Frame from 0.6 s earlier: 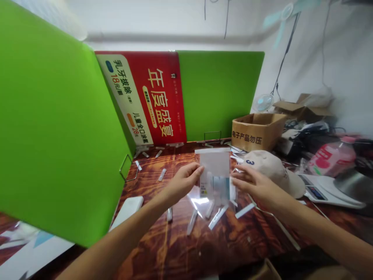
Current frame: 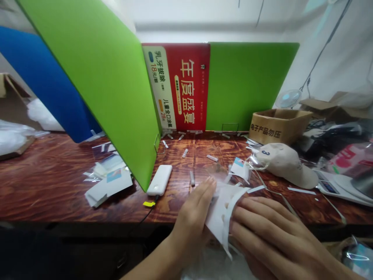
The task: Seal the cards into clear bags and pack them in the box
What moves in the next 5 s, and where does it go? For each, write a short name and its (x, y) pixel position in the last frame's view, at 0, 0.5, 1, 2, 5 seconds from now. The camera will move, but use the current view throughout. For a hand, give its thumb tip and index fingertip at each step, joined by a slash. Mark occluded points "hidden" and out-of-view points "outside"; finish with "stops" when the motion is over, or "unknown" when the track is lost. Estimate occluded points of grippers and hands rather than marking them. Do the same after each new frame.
clear bag with white adhesive strip: (221, 214) (227, 257) outside hidden hidden
left hand: (212, 211)/(217, 186) (209, 265)/(215, 227) outside/(207, 257) (165, 267)/(172, 246) unknown

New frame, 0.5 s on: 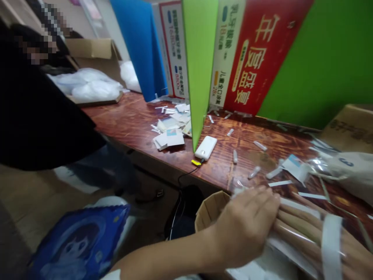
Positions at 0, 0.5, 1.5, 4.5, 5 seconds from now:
clear bag with white adhesive strip: (297, 229) (271, 240) hidden hidden hidden
open cardboard box with plastic bags: (245, 237) (245, 237) (245, 237) hidden (313, 189)
left hand: (271, 226)/(282, 201) (270, 250)/(278, 218) (232, 205)/(230, 196) unknown

